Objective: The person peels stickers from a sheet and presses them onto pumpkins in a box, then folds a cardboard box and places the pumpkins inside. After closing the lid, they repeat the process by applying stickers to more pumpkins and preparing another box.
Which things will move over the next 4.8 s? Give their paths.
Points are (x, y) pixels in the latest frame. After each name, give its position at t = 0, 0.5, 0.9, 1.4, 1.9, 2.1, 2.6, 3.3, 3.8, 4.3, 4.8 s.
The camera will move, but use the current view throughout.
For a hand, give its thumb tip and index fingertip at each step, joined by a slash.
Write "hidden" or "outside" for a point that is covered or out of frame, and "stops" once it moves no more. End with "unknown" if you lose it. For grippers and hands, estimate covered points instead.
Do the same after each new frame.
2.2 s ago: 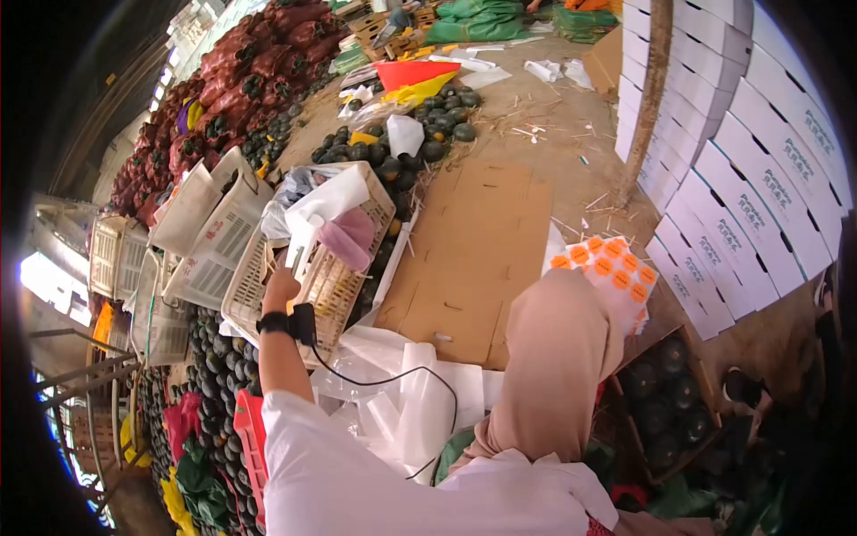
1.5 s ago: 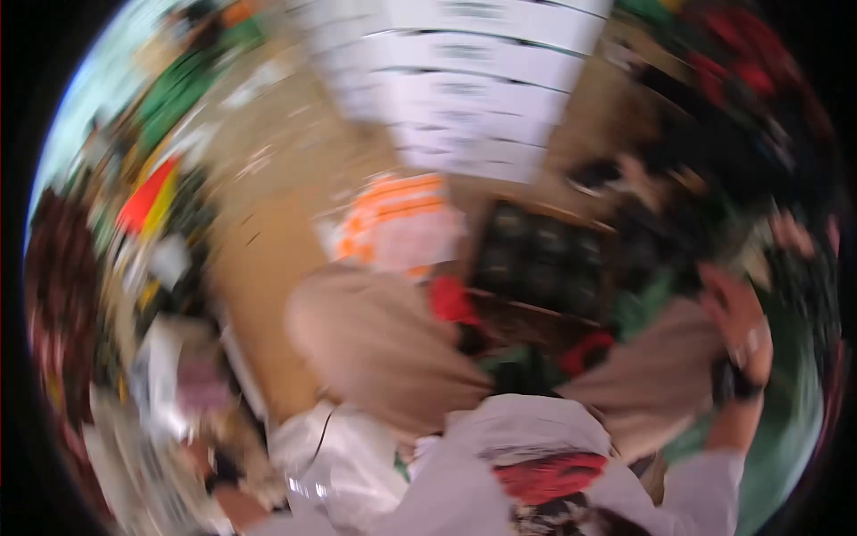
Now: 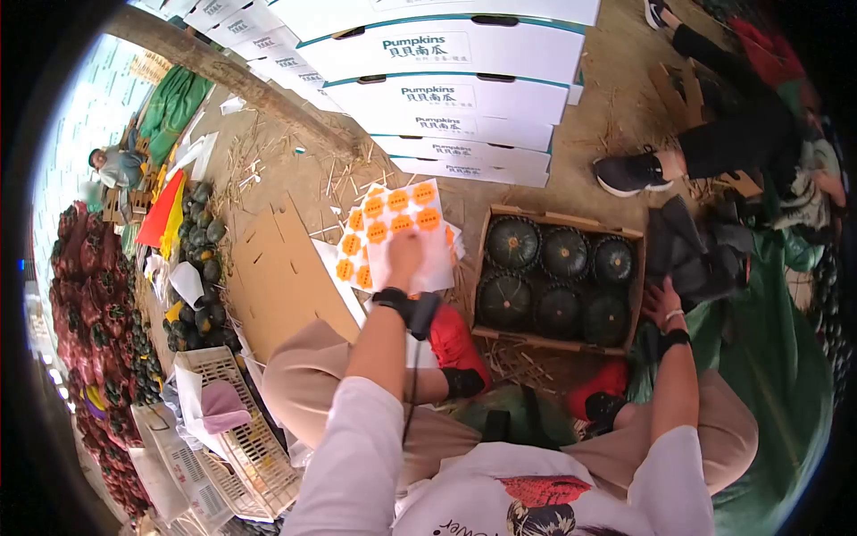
white sticker backing sheet: (408, 234) (400, 246) (520, 288) (499, 374) (520, 345) (512, 324) (480, 319) (492, 390) (497, 359) (495, 321) (477, 325)
orange sticker: (376, 232) (365, 235) (546, 271) (524, 344) (588, 304) (625, 299) (619, 319) stops
orange sticker: (374, 206) (364, 213) (588, 202) (535, 309) (558, 284) (527, 244) (500, 233) (515, 321) (620, 264) stops
orange sticker: (398, 201) (389, 210) (619, 228) (593, 280) (572, 316) (556, 273) hidden hidden (559, 328) (561, 282) (553, 292)
orange sticker: (423, 194) (414, 204) (439, 224) (487, 264) (569, 337) (575, 293) hidden hidden (561, 344) (556, 327) (550, 309)
orange sticker: (428, 218) (416, 231) (438, 252) (482, 294) (555, 366) (561, 330) hidden hidden (537, 377) (536, 363) (535, 349)
orange sticker: (402, 224) (390, 235) (414, 253) (463, 288) (547, 349) (535, 314) hidden hidden (525, 362) (531, 325) (511, 341)
left hand: (418, 236)/(419, 235) (372, 253)/(367, 252) (500, 314)/(498, 302) (488, 368)/(498, 352) (490, 351)/(501, 324) (469, 330)/(480, 306) (467, 323)/(479, 301) (488, 378)/(521, 340) (505, 338)/(511, 313) (512, 313)/(508, 304) (478, 325)/(493, 293)
right hand: (668, 275)/(660, 281) (647, 283)/(651, 280) (573, 330)/(591, 298) (563, 336)/(555, 335) (602, 302)/(601, 301) (623, 307)/(625, 308) (607, 325)/(609, 327) (523, 349)/(525, 325) (621, 276)/(623, 276) (613, 273)/(617, 256) (539, 312)/(549, 274)

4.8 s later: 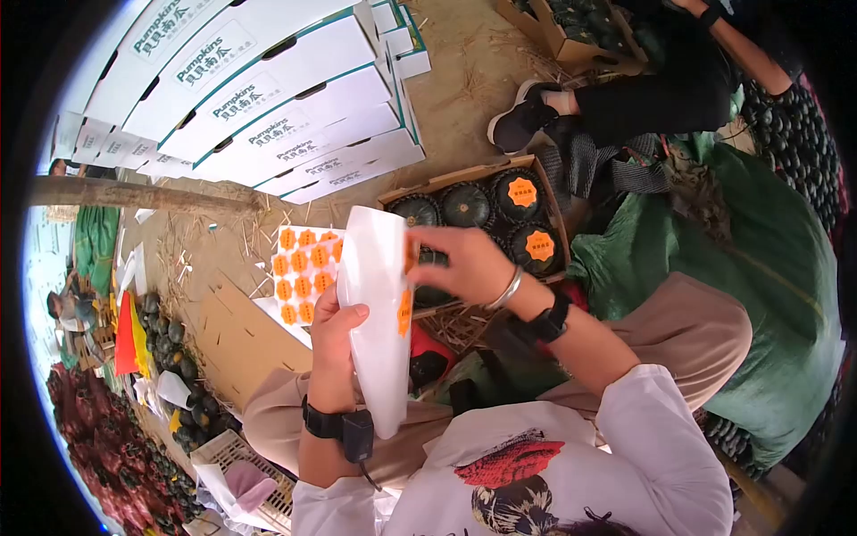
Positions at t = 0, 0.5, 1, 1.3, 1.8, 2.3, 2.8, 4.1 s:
white sticker backing sheet: (378, 311) (381, 317) (357, 289) (335, 289) (357, 314) (289, 285) (291, 297) (392, 355)
orange sticker: (410, 252) (449, 206) (458, 204) stops
orange sticker: (433, 267) (417, 253) (376, 226) (342, 229) (381, 270) (407, 217) stops
orange sticker: (438, 310) (430, 298) (398, 266) (377, 266) hidden hidden hidden (390, 280)
orange sticker: (404, 312) (392, 300) (372, 277) (357, 275) hidden hidden hidden (384, 336)
left hand: (363, 311)/(370, 278) (340, 309)/(346, 282) (321, 302)/(321, 278) (313, 302)/(312, 278) (336, 320)/(342, 298) (287, 316)/(289, 297) (284, 335)/(275, 292) (363, 314)/(363, 309)
right hand: (413, 275)/(410, 237) (460, 206)/(463, 202) (468, 216)/(452, 199) (419, 260)/(418, 232) (398, 261)/(396, 264) (399, 238)/(399, 225) (386, 275)/(382, 252) (420, 298)/(425, 268)

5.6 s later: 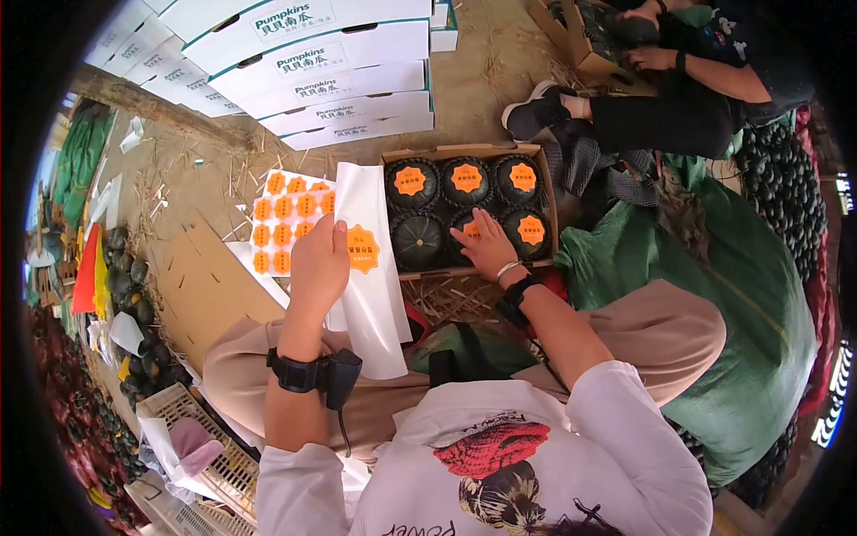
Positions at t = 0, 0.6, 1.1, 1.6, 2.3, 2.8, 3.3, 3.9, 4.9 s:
white sticker backing sheet: (368, 268) (415, 239) (388, 281) (332, 241) (212, 209) (337, 474) (298, 467) hidden hidden
orange sticker: (360, 249) (410, 214) (384, 236) (416, 226) (411, 238) (417, 240) (417, 240) (417, 240) hidden
printed pumpkin box lid: (204, 288) (204, 288) (204, 288) (204, 288) (204, 288) (204, 288) (228, 349) (219, 364) (278, 366)
left hand: (339, 225)/(338, 231) (372, 252)/(372, 248) (373, 259)/(372, 261) (305, 243)/(303, 237) (170, 281)/(170, 261) (313, 497)/(313, 498) (301, 409)/(294, 402) (251, 430)/(240, 428) (212, 530)/outside
right hand: (467, 248)/(457, 226) (434, 206)/(442, 176) (395, 254)/(396, 244) (420, 229)/(423, 229) (408, 266)/(403, 224) (414, 271)/(394, 239) (447, 275)/(445, 259) (421, 285)/(420, 274) (303, 415)/(307, 379)

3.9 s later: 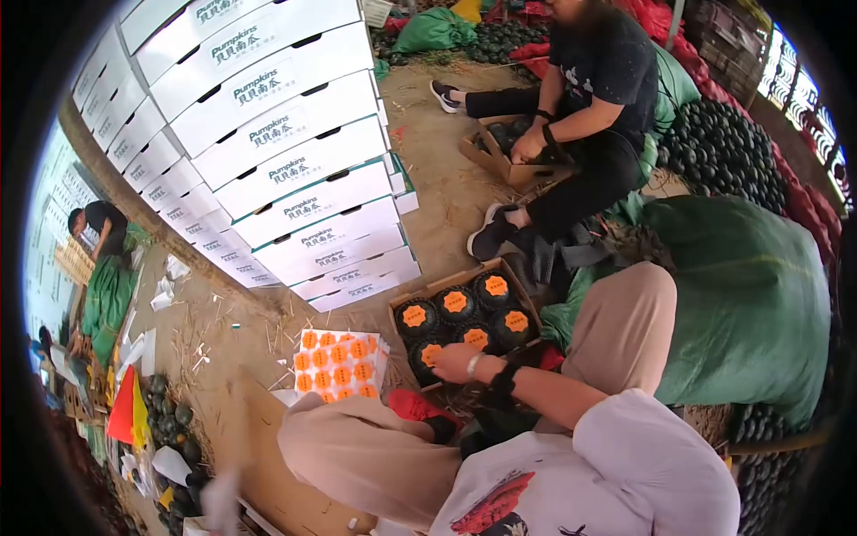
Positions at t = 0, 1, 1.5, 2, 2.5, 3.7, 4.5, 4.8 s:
printed pumpkin box lid: (281, 469) (326, 491) (233, 447) (312, 482) (311, 447) (357, 454) (456, 286) (460, 311)
left hand: (314, 514)/(303, 516) outside outside outside (174, 463)/(172, 444) (222, 424)/(205, 411) (374, 327)/(382, 325) (400, 340)/(394, 334)
right hand: (437, 371)/(435, 367) (364, 403)/(366, 387) (425, 526)/(397, 456) (321, 401)/(273, 348) (261, 306)/(239, 269) (302, 330)/(296, 309) (543, 254)/(521, 268) (513, 292)/(509, 294)

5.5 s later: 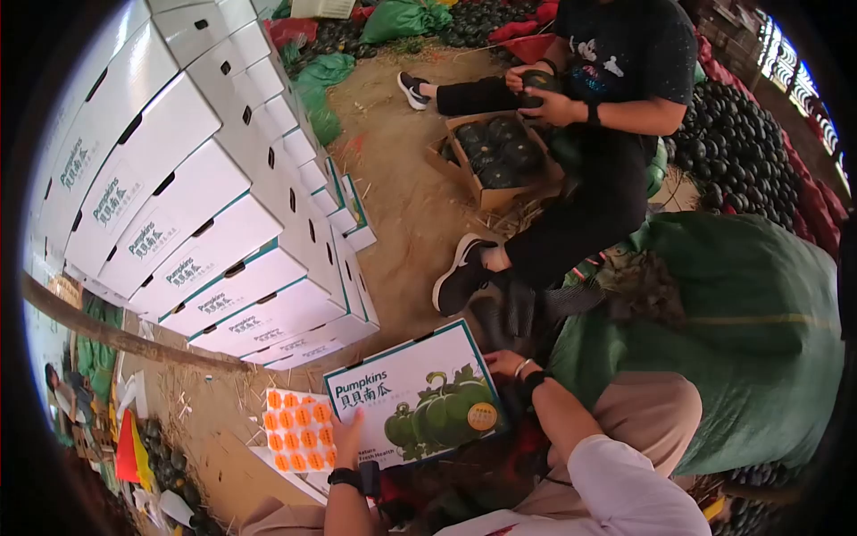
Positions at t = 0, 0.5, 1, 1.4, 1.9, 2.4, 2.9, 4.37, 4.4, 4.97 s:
printed pumpkin box lid: (415, 398) (409, 399) (359, 470) stops
white cardboard box tray: (239, 487) (239, 487) (239, 487) (239, 487) outside outside outside outside outside outside
left hand: (360, 412)/(335, 405) (366, 411)/(341, 412) (312, 462)/(298, 431) outside outside unknown
right hand: (481, 372)/(475, 365) (462, 350)/(477, 338) (480, 340)/(487, 323) (458, 395)/(457, 379) (461, 409)/(463, 399) outside outside outside/(140, 506) (146, 530)/(132, 491) outside/(197, 525)

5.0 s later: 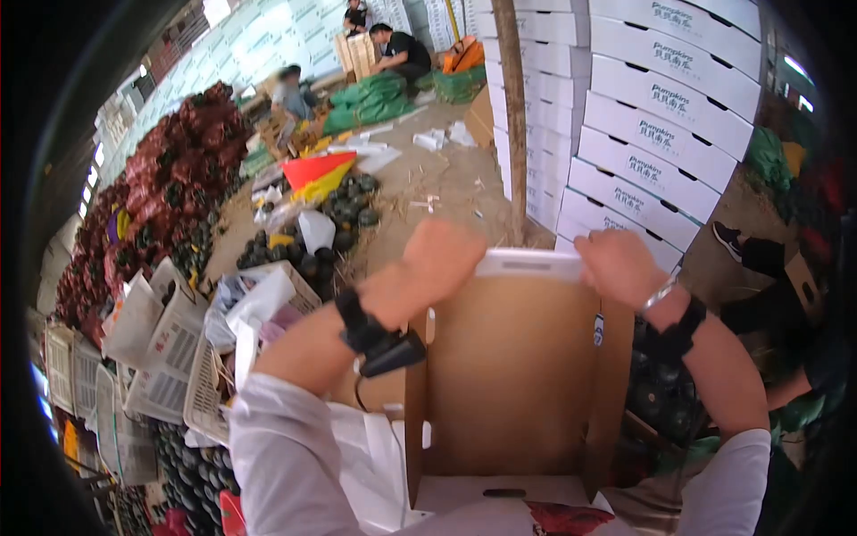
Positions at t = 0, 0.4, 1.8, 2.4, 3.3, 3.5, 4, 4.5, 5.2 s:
white cardboard box tray: (512, 375) (560, 224) (454, 253) (368, 349) (368, 349) (368, 349) (368, 349) (368, 349) hidden
printed pumpkin box lid: (375, 389) (375, 389) (340, 251) (327, 99) (653, 447) (652, 449) (548, 323) (516, 314) (562, 347)
left hand: (471, 277)/(461, 255) (357, 297)/(357, 301) (319, 325)/(307, 307) (222, 304)/(221, 270) (334, 359)/(304, 328) (355, 405)/(329, 373) (408, 463)/(392, 422) (444, 475)/(441, 470) (415, 235)/(426, 229)
right hand: (586, 285)/(587, 254) (659, 280)/(662, 278) (513, 303)/(522, 307) (610, 204)/(625, 181) (643, 377)/(642, 361) (636, 382)/(640, 367) outside/(601, 493) (561, 485)/(560, 473) (655, 200)/(622, 195)

